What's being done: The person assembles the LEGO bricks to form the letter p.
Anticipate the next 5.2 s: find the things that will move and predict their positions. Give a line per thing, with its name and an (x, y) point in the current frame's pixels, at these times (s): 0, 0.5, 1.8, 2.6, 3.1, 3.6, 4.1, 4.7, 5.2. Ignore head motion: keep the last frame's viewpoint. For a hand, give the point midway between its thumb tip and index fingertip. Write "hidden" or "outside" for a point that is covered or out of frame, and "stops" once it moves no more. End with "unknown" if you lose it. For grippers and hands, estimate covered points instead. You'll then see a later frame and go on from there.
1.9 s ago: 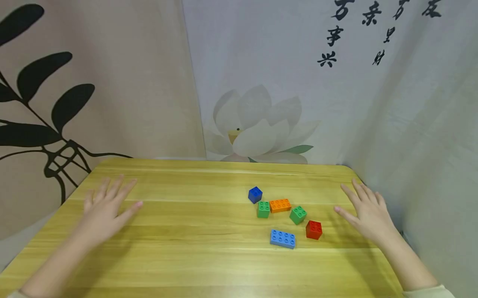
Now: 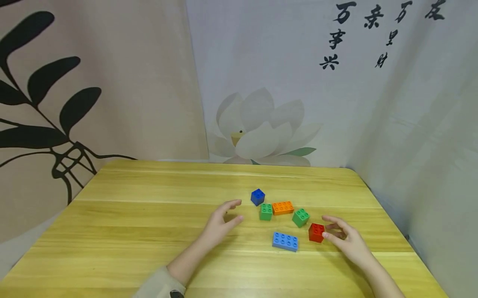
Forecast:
green square LEGO brick: (266, 212) (266, 212) (266, 212) (260, 215) (252, 219) (244, 226) (236, 229) stops
red square LEGO brick: (317, 233) (317, 233) (317, 233) (316, 229) (304, 227) (291, 224) (277, 219) (261, 216) (249, 215)
left hand: (238, 208) (252, 208) (261, 208) (255, 212) (247, 216) (239, 223) (231, 227) stops
right hand: (318, 224) (316, 228) (316, 231) (317, 228) (305, 226) (292, 223) (278, 219) (262, 215) (250, 213)

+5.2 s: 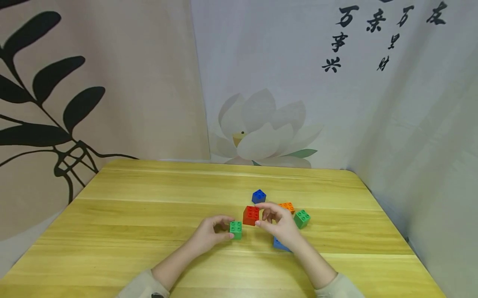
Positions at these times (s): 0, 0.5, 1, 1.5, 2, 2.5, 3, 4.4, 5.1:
red square LEGO brick: (251, 215) (241, 217) (238, 220) stops
right hand: (251, 214) (241, 215) (239, 217) (237, 218) (236, 218) (235, 219) (235, 219) (235, 219) (242, 218)

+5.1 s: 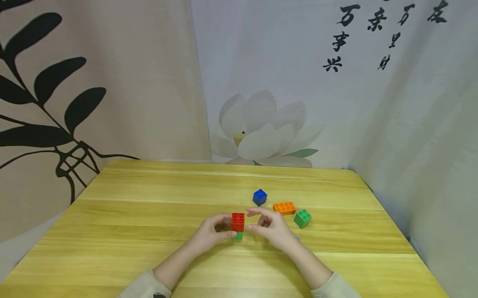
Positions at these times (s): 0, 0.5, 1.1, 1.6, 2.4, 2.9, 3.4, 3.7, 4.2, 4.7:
long light blue LEGO brick: (299, 240) (299, 240) (299, 240) (299, 240) (287, 241) (287, 239) (284, 232) (275, 227) (264, 218) (255, 214)
right hand: (243, 218) (266, 222) (281, 232) (281, 238) (280, 240) (280, 238) (275, 231) (269, 225) (257, 217) (248, 212)

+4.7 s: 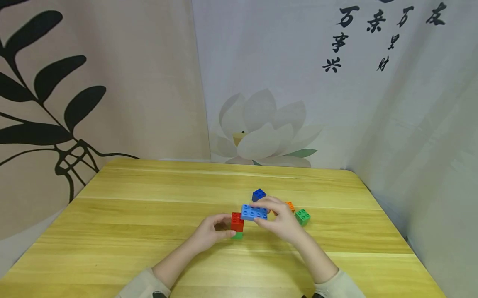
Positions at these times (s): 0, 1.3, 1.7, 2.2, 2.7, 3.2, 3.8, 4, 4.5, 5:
long light blue LEGO brick: (254, 213) (244, 215) stops
right hand: (247, 211) (235, 215) (235, 218) (234, 217) (234, 217) (237, 214) (249, 214) (256, 215) (278, 216) (293, 214)

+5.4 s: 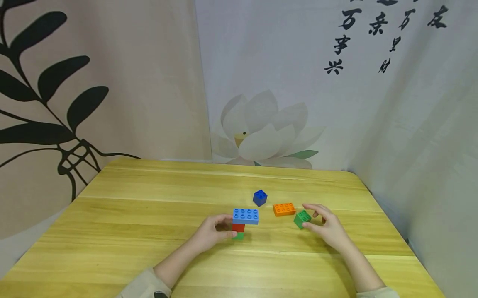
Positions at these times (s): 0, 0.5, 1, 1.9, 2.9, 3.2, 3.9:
green square LEGO brick: (302, 219) (302, 219) (303, 220) (303, 219) (290, 208) (280, 203) (262, 198)
right hand: (299, 214) (299, 216) (298, 216) (300, 216) (287, 206) (278, 202) (259, 198)

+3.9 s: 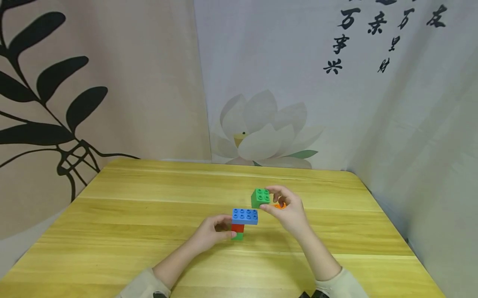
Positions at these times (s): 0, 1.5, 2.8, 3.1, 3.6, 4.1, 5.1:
green square LEGO brick: (261, 198) (241, 207) stops
right hand: (258, 198) (238, 205) (237, 206) (237, 207) (236, 208) (237, 208) (251, 202)

